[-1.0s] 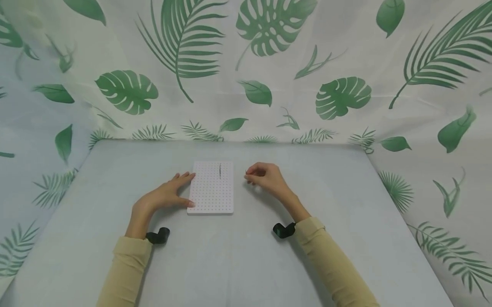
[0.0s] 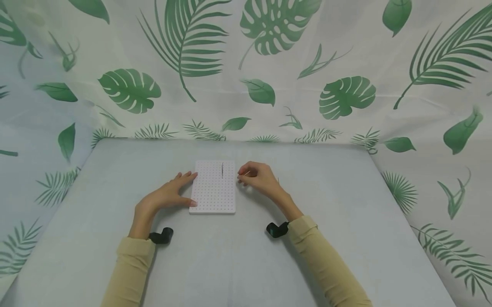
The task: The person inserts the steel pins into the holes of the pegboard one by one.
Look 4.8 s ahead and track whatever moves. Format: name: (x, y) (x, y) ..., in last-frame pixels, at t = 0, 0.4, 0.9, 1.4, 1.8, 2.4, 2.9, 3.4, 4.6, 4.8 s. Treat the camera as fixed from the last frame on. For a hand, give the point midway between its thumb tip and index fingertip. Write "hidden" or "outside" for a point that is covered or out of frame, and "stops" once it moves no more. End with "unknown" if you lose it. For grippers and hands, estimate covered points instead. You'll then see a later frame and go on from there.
thin steel pin: (238, 177) (234, 178) (228, 177) (223, 176) stops
right hand: (247, 176) (244, 176) (238, 176) (234, 174) (231, 176) (232, 176) (240, 178) (246, 179) (266, 173) (269, 172)

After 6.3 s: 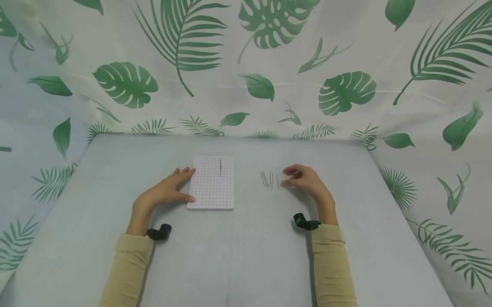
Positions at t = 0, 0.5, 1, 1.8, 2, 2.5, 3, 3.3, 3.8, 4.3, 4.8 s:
thin steel pin: (278, 182) (278, 182) (277, 180) (277, 180) (277, 180) (280, 179) (280, 180) (279, 179) (276, 177) (274, 177) (269, 176)
right hand: (292, 177) (289, 181) (287, 180) (286, 180) (286, 181) (289, 179) (290, 174) (289, 172) (285, 171) (283, 170) (277, 170)

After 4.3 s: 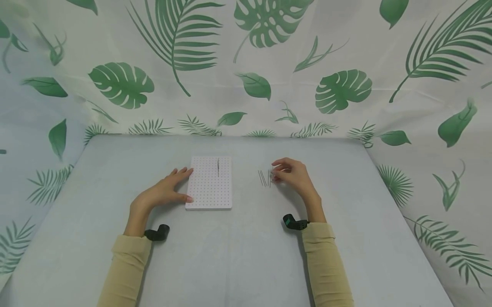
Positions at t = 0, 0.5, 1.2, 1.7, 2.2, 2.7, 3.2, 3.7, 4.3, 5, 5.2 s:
thin steel pin: (271, 176) (267, 175) (256, 175) (254, 176) (247, 176) (237, 174) (230, 171) (226, 171) (221, 170) stops
right hand: (281, 169) (275, 169) (266, 173) (263, 173) (256, 174) (246, 172) (239, 170) (236, 169) (230, 168) stops

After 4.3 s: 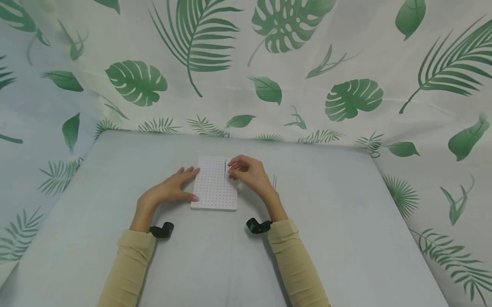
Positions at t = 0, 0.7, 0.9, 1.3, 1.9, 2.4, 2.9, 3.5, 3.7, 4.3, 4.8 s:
right hand: (237, 169) (235, 169) (234, 170) (233, 171) (233, 172) (232, 176) (237, 176) (247, 175) (252, 175) (268, 176) (278, 178)

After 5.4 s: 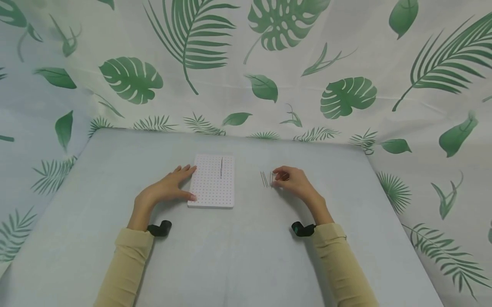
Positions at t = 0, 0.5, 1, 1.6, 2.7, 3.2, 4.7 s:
thin steel pin: (272, 179) (272, 178) (273, 178) (273, 176) (266, 173) (256, 170) (233, 164)
right hand: (282, 178) (281, 181) (282, 180) (282, 173) (274, 170) (264, 168) (243, 161)

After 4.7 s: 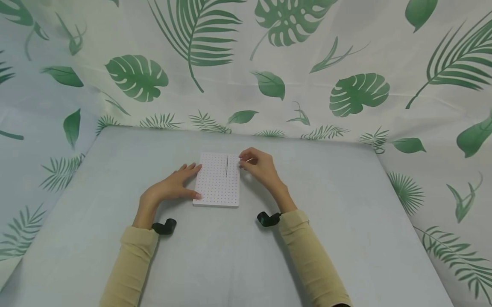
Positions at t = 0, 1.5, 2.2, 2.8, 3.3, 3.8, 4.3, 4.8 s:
right hand: (249, 160) (239, 160) (242, 160) (250, 161) (261, 163) (271, 165) (281, 169) (284, 175)

